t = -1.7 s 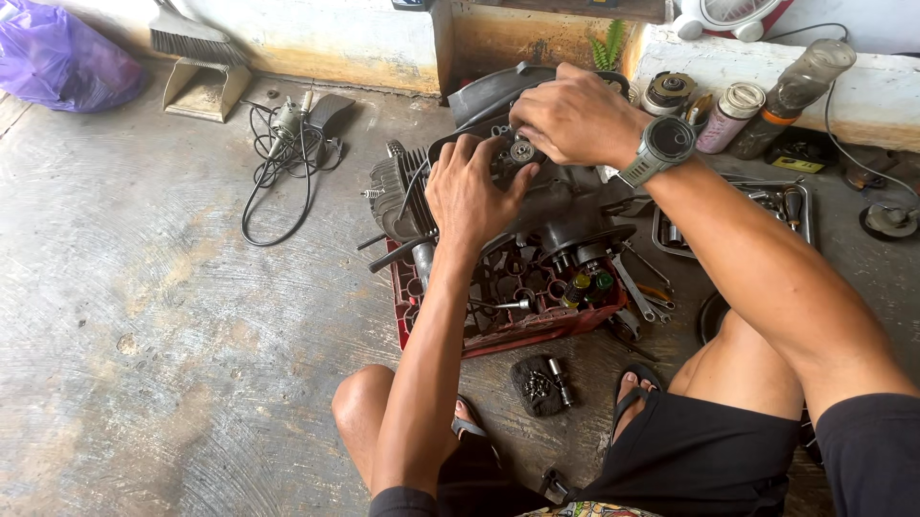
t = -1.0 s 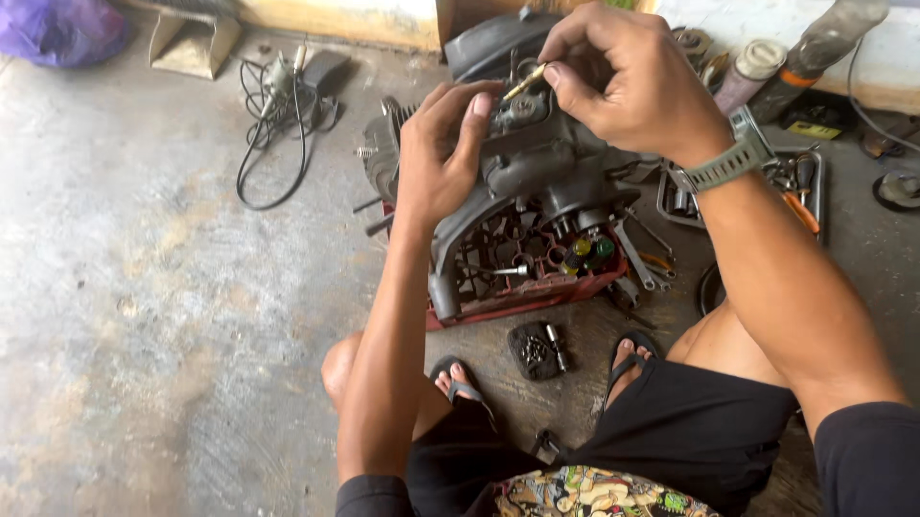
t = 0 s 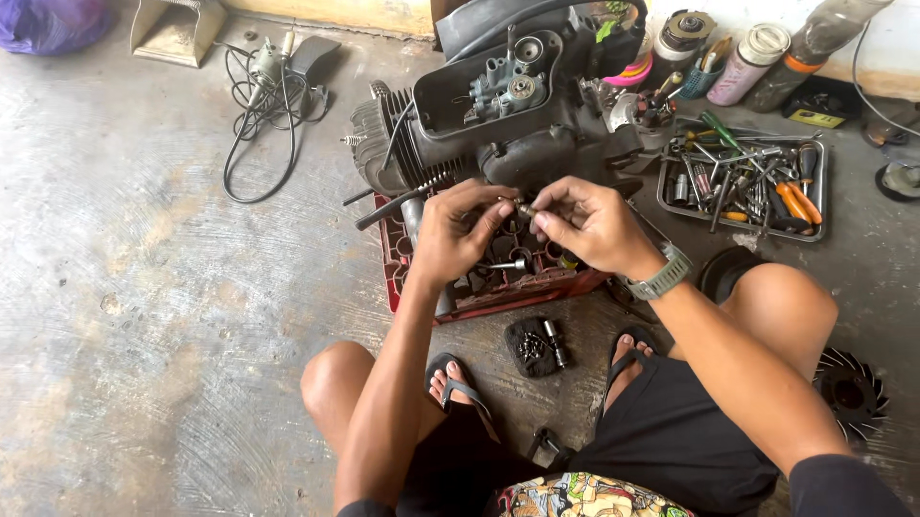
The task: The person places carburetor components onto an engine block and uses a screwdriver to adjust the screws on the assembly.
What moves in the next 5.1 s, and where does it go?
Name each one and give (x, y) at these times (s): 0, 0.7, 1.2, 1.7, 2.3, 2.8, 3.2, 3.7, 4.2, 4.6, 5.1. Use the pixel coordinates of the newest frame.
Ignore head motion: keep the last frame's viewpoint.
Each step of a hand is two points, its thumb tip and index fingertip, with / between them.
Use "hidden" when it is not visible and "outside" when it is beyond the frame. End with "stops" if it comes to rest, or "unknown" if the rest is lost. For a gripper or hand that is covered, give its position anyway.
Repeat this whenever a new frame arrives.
brass carburetor jet tube: (520, 207) (560, 227) (565, 224) (558, 231) (566, 237) (564, 234) (585, 209) (552, 220) (556, 241) (550, 247) (516, 234)
left hand: (514, 206)/(520, 194) (549, 229)/(556, 216) (550, 227)/(551, 216) (546, 238)/(547, 234) (547, 235)/(563, 235) (552, 236)/(552, 243) (531, 220)/(546, 216) (519, 224)/(536, 206) (541, 244)/(541, 236) (547, 245)/(548, 239) (456, 234)/(451, 227)
right hand: (541, 220)/(535, 209) (576, 239)/(577, 222) (582, 230)/(580, 217) (579, 211)/(565, 237) (589, 214)/(582, 248) (576, 217)/(568, 238) (595, 209)/(587, 207) (563, 224)/(566, 210) (556, 249)/(560, 234) (555, 249)/(556, 239) (522, 240)/(512, 225)

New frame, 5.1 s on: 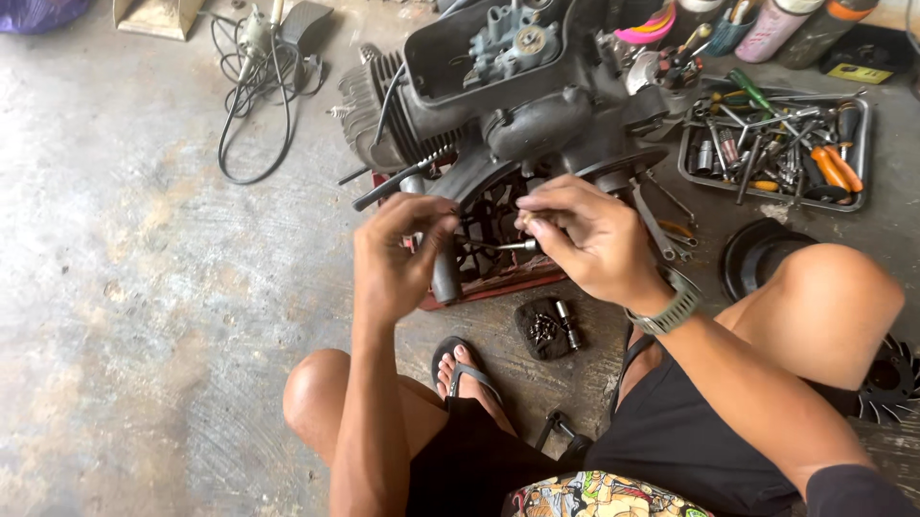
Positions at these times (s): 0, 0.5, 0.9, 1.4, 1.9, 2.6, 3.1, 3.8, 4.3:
brass carburetor jet tube: (526, 215) (444, 199) (430, 200) (433, 202) (437, 215) (452, 192) (446, 197) (452, 225) (464, 222)
left hand: (457, 217)/(452, 209) (391, 209)/(387, 201) (389, 201)/(385, 191) (402, 201)/(398, 192) (428, 212)/(427, 207) (403, 197)/(407, 195) (399, 195)/(403, 193) (394, 205)/(396, 200) (402, 228)/(406, 227)
right hand: (533, 222)/(522, 205) (447, 202)/(440, 193) (435, 205)/(418, 192) (435, 208)/(415, 190) (439, 222)/(439, 211) (459, 200)/(456, 191) (451, 203)/(450, 192) (453, 227)/(454, 220) (430, 233)/(437, 230)

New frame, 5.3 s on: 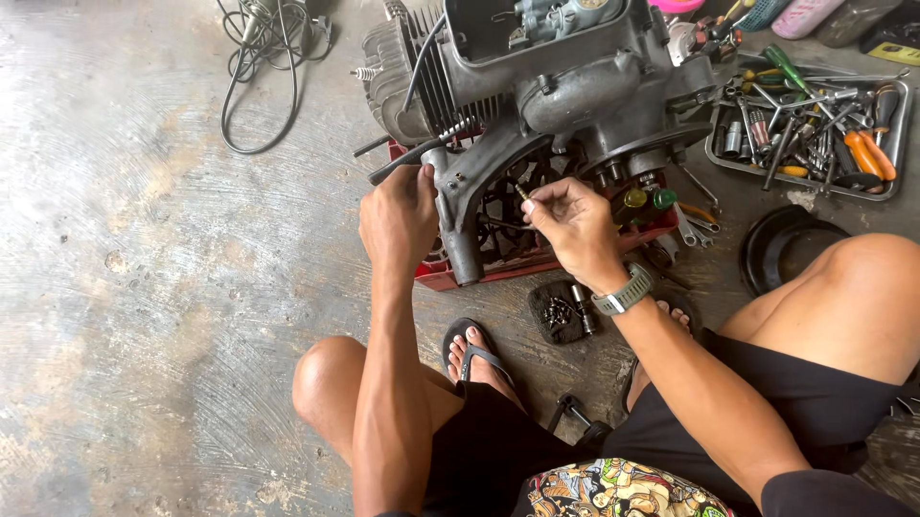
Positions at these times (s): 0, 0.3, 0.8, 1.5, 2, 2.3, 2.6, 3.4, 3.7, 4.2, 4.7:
brass carburetor jet tube: (522, 194) (511, 199) (491, 198) (505, 194) (717, 72) hidden hidden hidden hidden hidden hidden
left hand: (427, 170)/(429, 179) (447, 173)/(451, 177) (483, 192)/(485, 188) (507, 197)/(505, 200) (637, 148)/(643, 128) (658, 149)/(661, 119) (666, 150)/(665, 116) (661, 150)/(659, 117) (654, 145)/(654, 117) (640, 107)/(645, 94) (574, 52)/(584, 32)
right hand: (531, 208)/(535, 202) (519, 208)/(528, 204) (497, 207)/(491, 177) (516, 225)/(506, 187) (715, 93)/(716, 55) (693, 94)/(693, 67) (691, 92)/(687, 61) (693, 97)/(684, 54) (699, 94)/(689, 50) (670, 91)/(660, 80) outside

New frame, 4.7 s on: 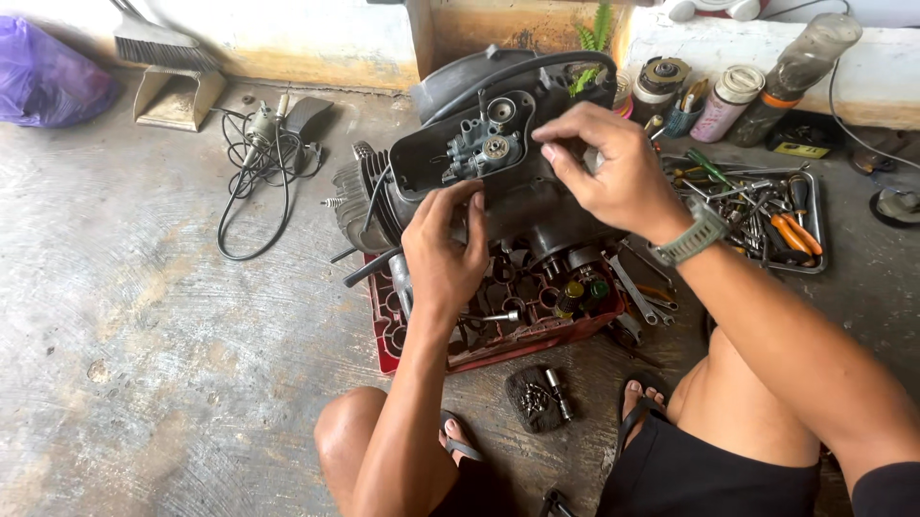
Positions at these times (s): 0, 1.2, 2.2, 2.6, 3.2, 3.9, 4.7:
left hand: (476, 196)/(482, 182) (451, 182)/(458, 167) (450, 181)/(457, 166) (463, 154)/(464, 146) (457, 129)/(459, 121) stops
right hand: (547, 148)/(535, 139) (500, 125)/(503, 114) (499, 129)/(500, 116) (495, 127)/(500, 116) (496, 125)/(506, 112) stops

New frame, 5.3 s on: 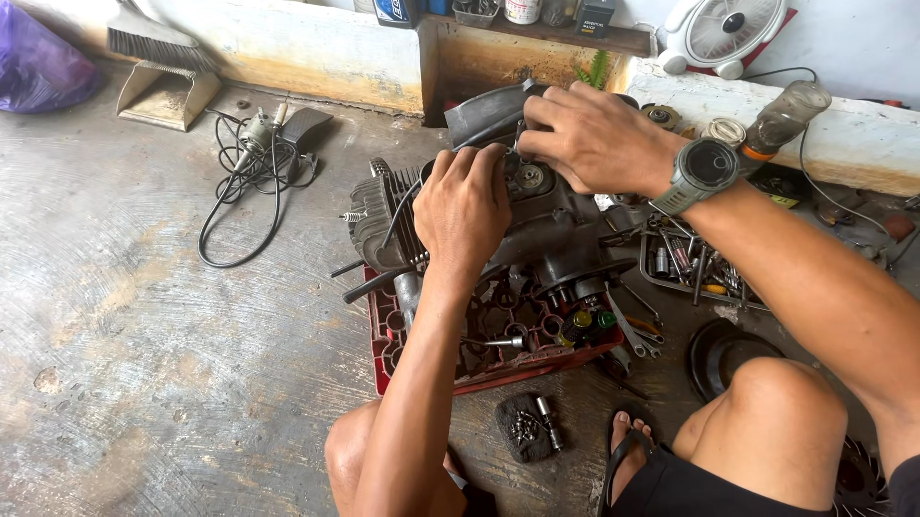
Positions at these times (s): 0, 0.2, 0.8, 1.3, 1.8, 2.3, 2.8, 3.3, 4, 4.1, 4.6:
right hand: (533, 150)/(538, 148) (550, 134)/(537, 151) (533, 157)/(543, 144) (536, 156)/(541, 148) (537, 158)/(549, 141) (535, 159)/(543, 150) (539, 157)/(545, 150) (544, 154)/(545, 135) (551, 151)/(541, 129) stops

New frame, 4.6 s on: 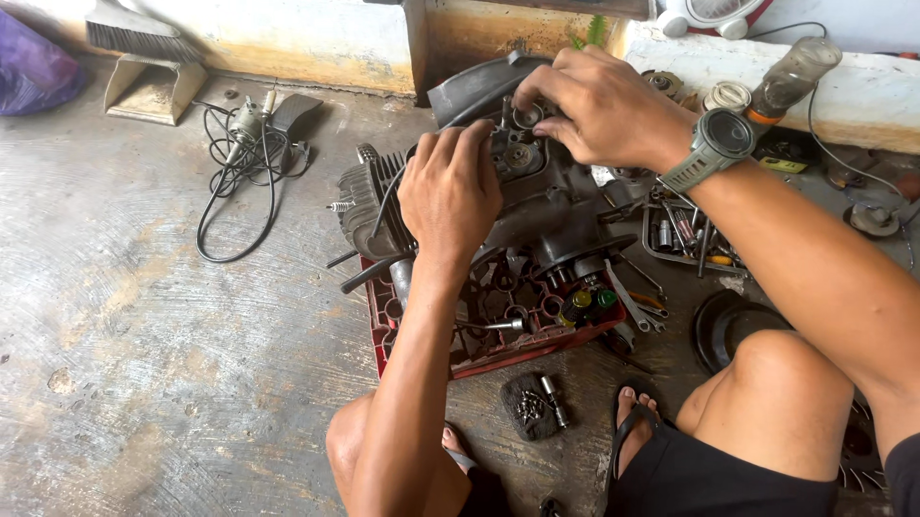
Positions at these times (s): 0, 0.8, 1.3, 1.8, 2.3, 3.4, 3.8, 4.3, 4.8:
round metal carburetor cap: (528, 115) (634, 191) (620, 190) stops
left hand: (485, 142)/(487, 127) (574, 196)/(599, 179) (566, 197)/(590, 186) (554, 196)/(583, 180) (551, 194)/(577, 179) (544, 192)/(570, 177) (544, 192)/(570, 177) (538, 192)/(562, 174) (512, 173)/(520, 156)
right hand: (541, 128)/(525, 101) (640, 203)/(634, 184) (623, 202)/(618, 183) (622, 204)/(618, 196) (621, 205)/(616, 198) (619, 211)/(609, 194) (612, 213)/(608, 193) (617, 200)/(615, 184) (552, 127)/(540, 121)

